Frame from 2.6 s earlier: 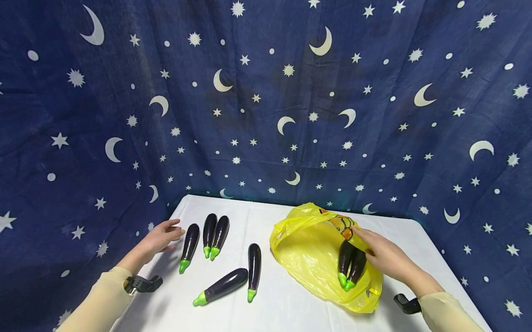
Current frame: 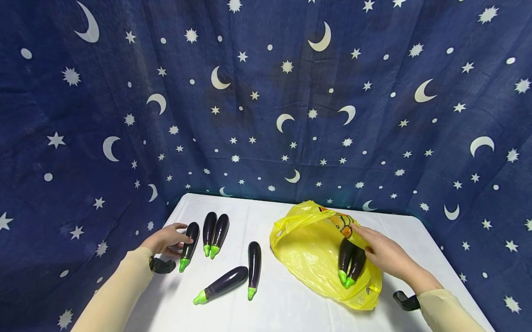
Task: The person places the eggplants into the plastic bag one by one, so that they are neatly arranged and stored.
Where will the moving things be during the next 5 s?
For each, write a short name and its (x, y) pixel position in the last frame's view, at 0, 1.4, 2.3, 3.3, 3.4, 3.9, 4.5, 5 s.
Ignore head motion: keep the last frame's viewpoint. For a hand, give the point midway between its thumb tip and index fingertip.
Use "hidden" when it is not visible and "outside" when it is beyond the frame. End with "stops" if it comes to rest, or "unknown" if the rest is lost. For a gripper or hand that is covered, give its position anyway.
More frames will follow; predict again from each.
dark purple eggplant with green stem: (190, 245) (190, 245) (189, 245) (189, 232) (189, 230) (199, 226) (221, 230) (242, 238)
left hand: (188, 236) (188, 237) (188, 236) (187, 223) (188, 221) (198, 217) (221, 219) (245, 228)

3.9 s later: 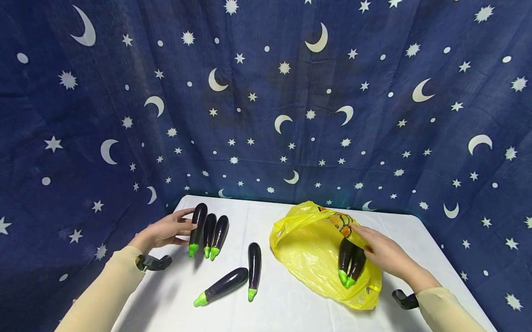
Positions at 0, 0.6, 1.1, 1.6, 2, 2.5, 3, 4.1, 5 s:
dark purple eggplant with green stem: (198, 228) (220, 232) (241, 240) (264, 252) (278, 261) (291, 267) (306, 268) (328, 259) (326, 251)
left hand: (197, 218) (220, 221) (243, 229) (268, 242) (283, 252) (296, 259) (311, 259) (332, 250) (331, 242)

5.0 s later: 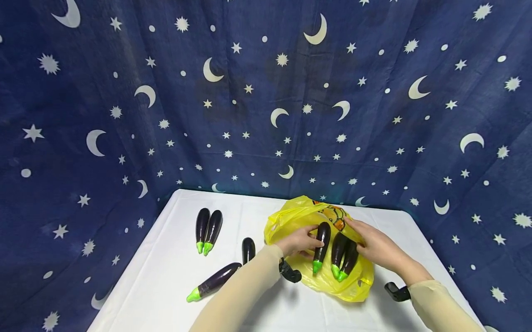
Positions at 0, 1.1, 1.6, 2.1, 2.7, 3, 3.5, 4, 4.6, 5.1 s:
left hand: (325, 238) (328, 238) (327, 239) (325, 239) (324, 238) (327, 241) (326, 256) (319, 256) (298, 243) (276, 229)

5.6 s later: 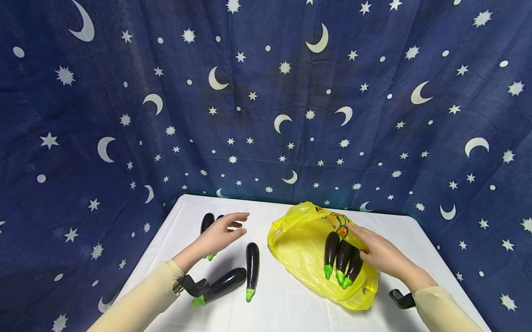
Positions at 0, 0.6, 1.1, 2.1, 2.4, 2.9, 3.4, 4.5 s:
left hand: (249, 223) (222, 216) (205, 218) (200, 222) (201, 223) (203, 224) stops

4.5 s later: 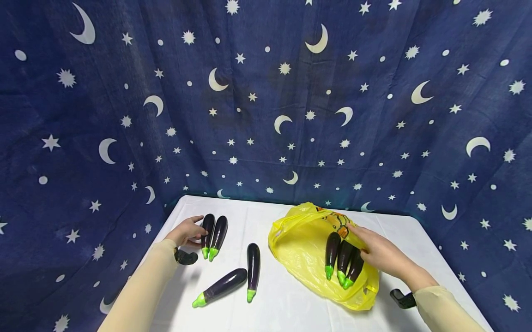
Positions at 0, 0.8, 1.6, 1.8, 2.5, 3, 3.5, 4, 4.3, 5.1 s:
dark purple eggplant with green stem: (207, 235) (206, 235) (202, 224) (204, 222) (217, 223) (230, 228) (242, 236) (252, 243) (257, 246) (275, 259)
left hand: (205, 227) (203, 227) (199, 217) (202, 215) (215, 215) (228, 218) (242, 226) (253, 233) (258, 237) (278, 249)

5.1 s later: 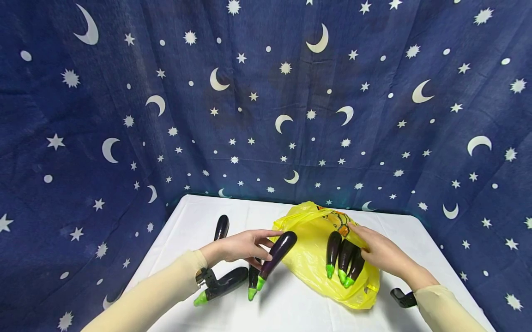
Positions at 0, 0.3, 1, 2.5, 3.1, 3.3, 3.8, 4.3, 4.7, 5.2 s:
dark purple eggplant with green stem: (276, 257) (285, 259) (304, 258) (321, 250) (321, 246) (320, 245) (321, 245) stops
left hand: (279, 248) (288, 250) (308, 250) (323, 241) (323, 238) (322, 238) (323, 238) (322, 240) stops

